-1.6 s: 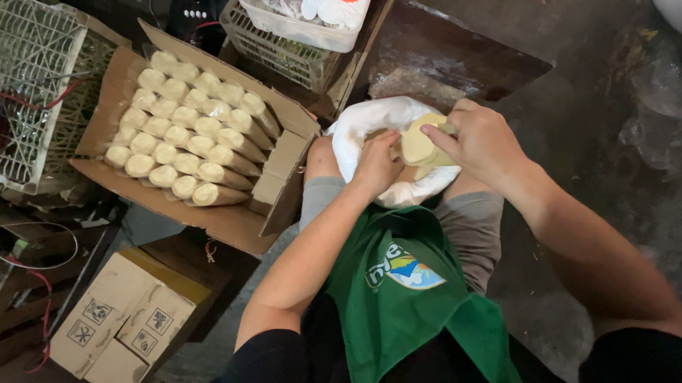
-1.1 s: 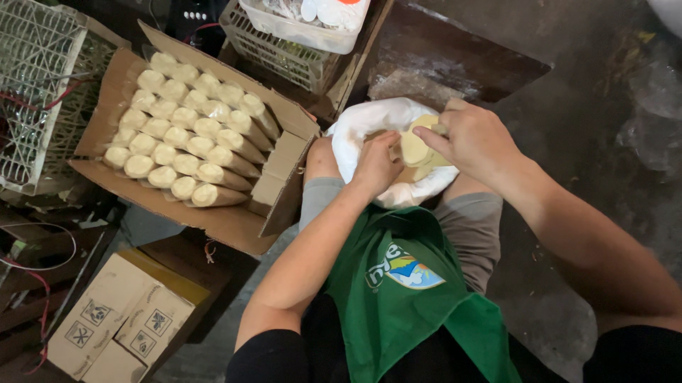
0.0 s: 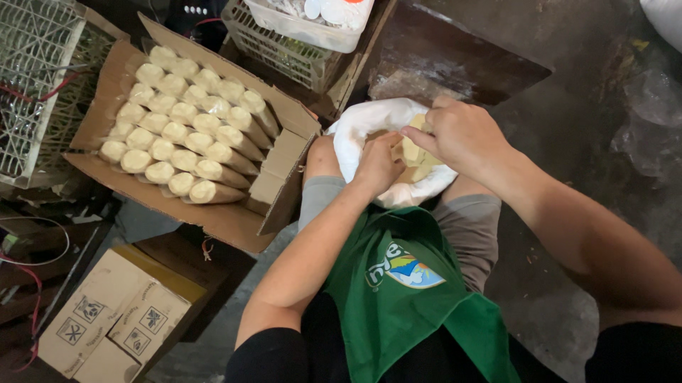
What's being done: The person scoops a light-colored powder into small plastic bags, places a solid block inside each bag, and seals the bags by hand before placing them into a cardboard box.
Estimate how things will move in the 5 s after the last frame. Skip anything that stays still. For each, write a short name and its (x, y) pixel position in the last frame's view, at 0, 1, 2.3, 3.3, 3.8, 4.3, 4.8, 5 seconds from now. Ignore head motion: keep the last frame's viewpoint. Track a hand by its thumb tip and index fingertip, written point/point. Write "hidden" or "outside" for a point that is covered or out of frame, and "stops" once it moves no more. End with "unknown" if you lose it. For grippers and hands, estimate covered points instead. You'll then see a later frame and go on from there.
translucent yellow plastic scoop cup: (419, 138) (405, 136) (430, 132) (446, 144) stops
small clear plastic bag of powder: (399, 151) (398, 151) (396, 146) (383, 149) (386, 150) (393, 151) stops
left hand: (402, 163)/(404, 138) (400, 160)/(396, 147) (393, 151)/(397, 131) (376, 147)/(384, 132) (380, 148)/(386, 134) (383, 155)/(392, 138) (381, 151)/(387, 134) (381, 147)/(388, 133)
right hand: (407, 133)/(436, 135) (391, 136)/(420, 133) (450, 125)/(471, 130) (450, 203)/(450, 196) (467, 201)/(474, 203) (405, 162)/(403, 152) (409, 171)/(408, 159) (415, 159)/(414, 155)

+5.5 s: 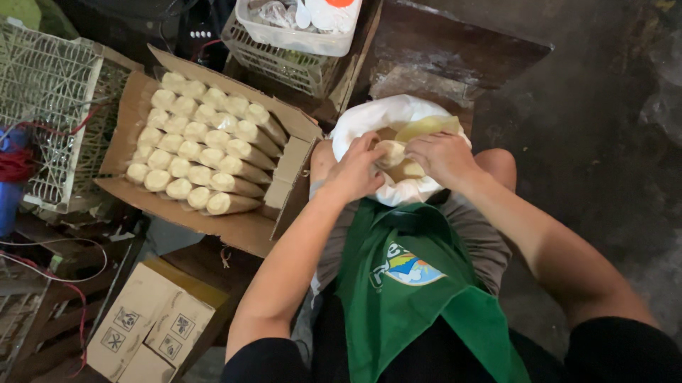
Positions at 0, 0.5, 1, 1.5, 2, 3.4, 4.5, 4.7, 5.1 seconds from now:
translucent yellow plastic scoop cup: (426, 130) (426, 130) (415, 147) (410, 155) (419, 141) (342, 134) (399, 135) (427, 146) (406, 148)
left hand: (380, 173)/(385, 157) (374, 165)/(378, 161) (367, 160)/(367, 154) (368, 161)/(367, 157) (371, 165)/(374, 157) (371, 166)/(376, 156) (374, 163)/(372, 161) stops
right hand: (413, 158)/(410, 155) (423, 134)/(448, 118) (425, 164)/(436, 155) (423, 180)/(433, 175) (462, 139)/(470, 144) (379, 127)/(403, 121) (450, 118)/(466, 129) (472, 135)/(481, 145) (402, 171)/(403, 143)

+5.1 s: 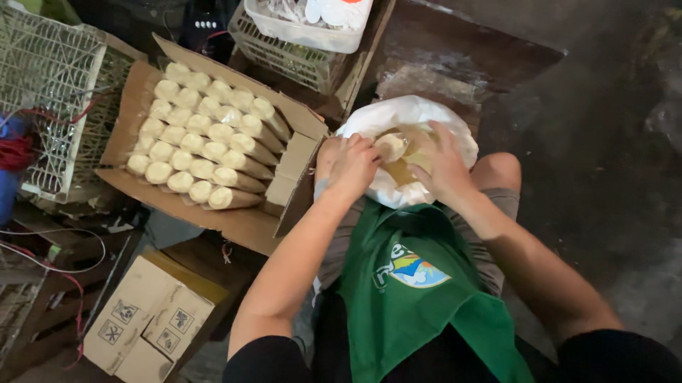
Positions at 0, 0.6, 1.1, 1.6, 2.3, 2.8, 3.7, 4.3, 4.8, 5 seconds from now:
translucent yellow plastic scoop cup: (423, 147) (438, 164) stops
small clear plastic bag of powder: (390, 147) (397, 150) (408, 143) (410, 142) (418, 151) (430, 146) (436, 150) (443, 139) (448, 132) (450, 133)
left hand: (380, 163)/(379, 158) (381, 152)/(376, 146) (394, 136)/(384, 134) (389, 135)/(384, 125) (426, 149)/(433, 125) (417, 127)/(426, 121) (423, 127)/(430, 123) (412, 125)/(397, 105) (386, 139)/(408, 138) (383, 137)/(405, 138)
right hand: (411, 170)/(413, 141) (420, 150)/(420, 147) (437, 137)/(439, 135) (437, 136)/(444, 134) (448, 165)/(442, 154) (448, 159)/(468, 114) (454, 134)/(456, 129) (464, 119)/(461, 116) (501, 103)/(497, 103) (505, 107)/(500, 107)

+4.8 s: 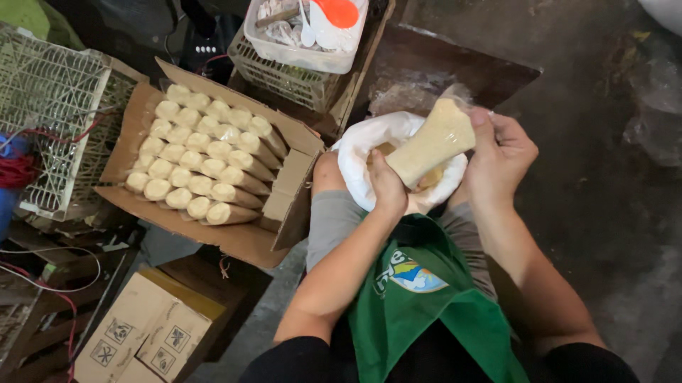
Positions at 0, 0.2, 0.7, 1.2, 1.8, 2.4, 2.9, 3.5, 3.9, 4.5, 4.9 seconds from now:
small clear plastic bag of powder: (432, 143) (433, 143) (430, 153) (421, 164) (427, 170) (392, 156) (249, 149) (283, 161) (285, 161) (296, 161) (283, 146)
left hand: (374, 152)/(395, 150) (371, 150)/(392, 150) (372, 153)/(388, 163) (415, 156)/(406, 129) (415, 152)/(419, 151) (341, 166)/(324, 144) (273, 182)/(278, 176) (285, 170)/(295, 159) (287, 168)/(293, 159) (277, 166)/(280, 155) (277, 163)/(275, 160)
right hand: (477, 114)/(474, 114) (481, 118)/(477, 118) (478, 131)/(474, 129) (444, 156)/(442, 152) (425, 162)/(430, 147) (403, 142)/(402, 138) (256, 131)/(255, 128) (270, 154)/(272, 152) (272, 153)/(272, 150) (297, 191)/(295, 166) (415, 150)/(429, 134)

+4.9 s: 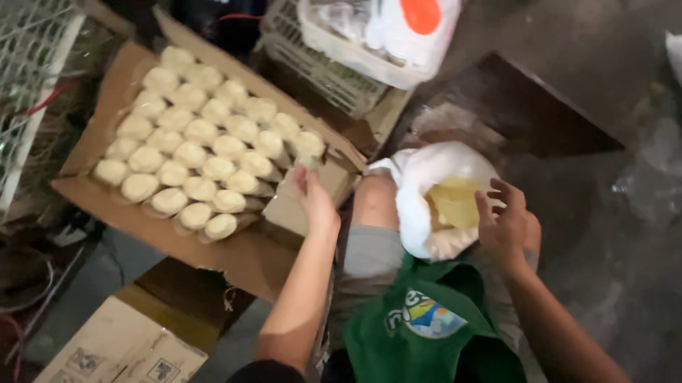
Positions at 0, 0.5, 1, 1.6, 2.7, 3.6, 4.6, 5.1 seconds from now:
translucent yellow plastic scoop cup: (456, 202) (456, 202) (457, 195) (501, 202) (473, 218) (502, 190) (484, 192) (457, 191)
white sack of powder: (444, 199) (456, 204) (439, 193) (466, 187) (451, 206) (474, 180) (468, 197) (471, 199)
left hand: (313, 171)/(306, 164) (452, 220)/(415, 192) (446, 218)/(422, 200) (443, 200)/(439, 190) (474, 207)/(470, 193) (433, 196)/(418, 191) (444, 192)/(435, 182) (441, 192)/(435, 185)
right hand: (480, 197)/(497, 183) (466, 216)/(477, 213) (491, 194)/(487, 195) (533, 210)/(546, 209) (472, 200)/(476, 189) (518, 200)/(526, 207) (484, 201)/(495, 197) (450, 210)/(457, 208)

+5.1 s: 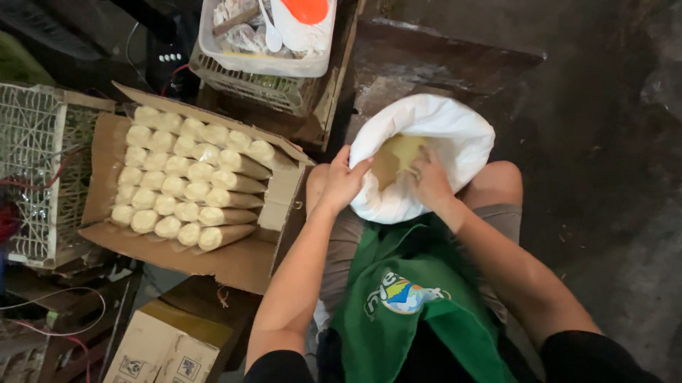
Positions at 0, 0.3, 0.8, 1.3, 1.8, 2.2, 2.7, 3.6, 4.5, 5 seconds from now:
white sack of powder: (419, 157) (418, 161) (426, 157) (414, 158) (404, 156) (403, 158) (412, 152) (402, 129) stops
left hand: (371, 160)/(367, 155) (374, 160)/(370, 153) (382, 151)/(383, 145) (359, 144)/(348, 138) (348, 137)/(340, 132) (353, 139)/(332, 132) (374, 143)/(357, 129) (377, 196)/(382, 181) (392, 143)/(422, 133) (369, 153)/(392, 140)
right hand: (405, 174)/(412, 170) (393, 183)/(402, 178) (422, 166)/(418, 162) (433, 165)/(432, 165) (430, 157)/(428, 160) (428, 158)/(425, 161) (433, 158)/(431, 158) (269, 237)/(273, 218) (388, 210)/(394, 161) (416, 177)/(417, 153)

